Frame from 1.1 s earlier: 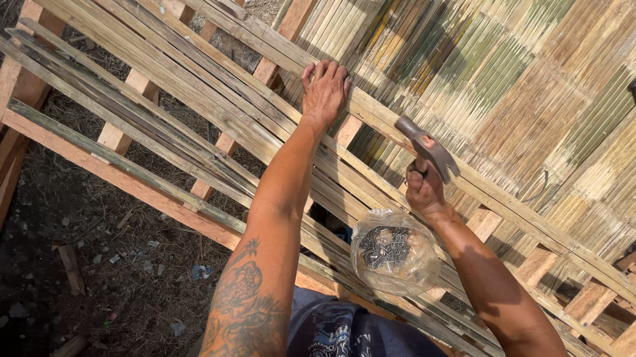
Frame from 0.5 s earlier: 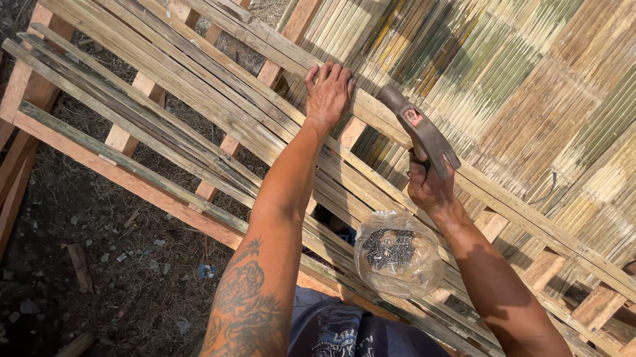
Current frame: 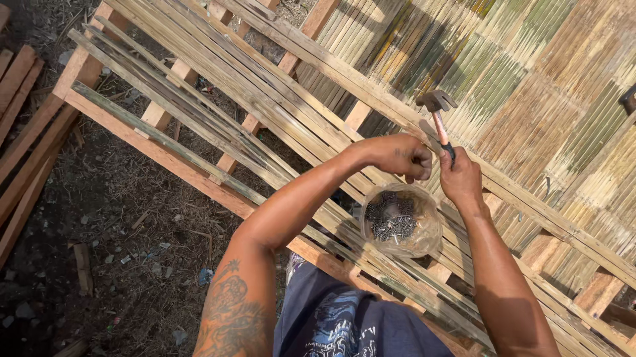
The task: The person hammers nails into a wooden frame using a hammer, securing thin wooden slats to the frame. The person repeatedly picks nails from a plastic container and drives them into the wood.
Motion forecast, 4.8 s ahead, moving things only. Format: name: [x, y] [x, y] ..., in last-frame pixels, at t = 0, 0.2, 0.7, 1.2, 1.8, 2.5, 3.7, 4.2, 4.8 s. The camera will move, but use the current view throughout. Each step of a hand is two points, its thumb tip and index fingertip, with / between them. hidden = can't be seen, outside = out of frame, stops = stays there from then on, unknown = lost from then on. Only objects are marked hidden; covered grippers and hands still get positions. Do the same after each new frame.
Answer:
claw hammer with red and black handle: [439, 123] [449, 143] [454, 177] [385, 115] [288, 62] [306, 73] [319, 53] [328, 83] [424, 216]
small metal nail: hidden hidden hidden [342, 121] [282, 44] [282, 42] [282, 42] hidden hidden
left hand: [418, 175]/[416, 175] [399, 212]/[395, 209] [393, 214]/[390, 211] [338, 129]/[342, 119] [281, 48]/[283, 42] [259, 13]/[256, 15] [261, 16]/[260, 15] [285, 38]/[292, 30] [386, 184]/[385, 181]
right hand: [441, 149]/[448, 155] [452, 172]/[459, 176] [452, 212]/[457, 218] [376, 150]/[375, 163] [282, 86]/[288, 88] [297, 100]/[302, 106] [288, 85]/[294, 92] [310, 109]/[316, 118] [394, 231]/[391, 241]

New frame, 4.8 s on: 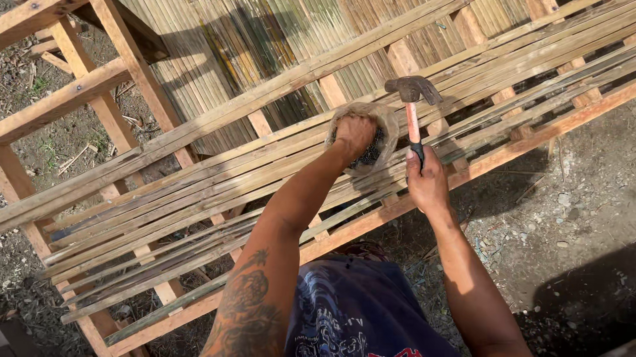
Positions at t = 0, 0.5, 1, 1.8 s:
claw hammer with red and black handle: [412, 116] [398, 104] [389, 99] [267, 143]
small metal nail: hidden [364, 128] [376, 144] [208, 183]
left hand: [368, 129]/[365, 128] [368, 132]/[366, 132] [381, 153]/[377, 144] [204, 182]/[203, 175]
right hand: [409, 150]/[416, 157] [401, 139]/[403, 147] [388, 142]/[396, 145] [278, 178]/[289, 177]

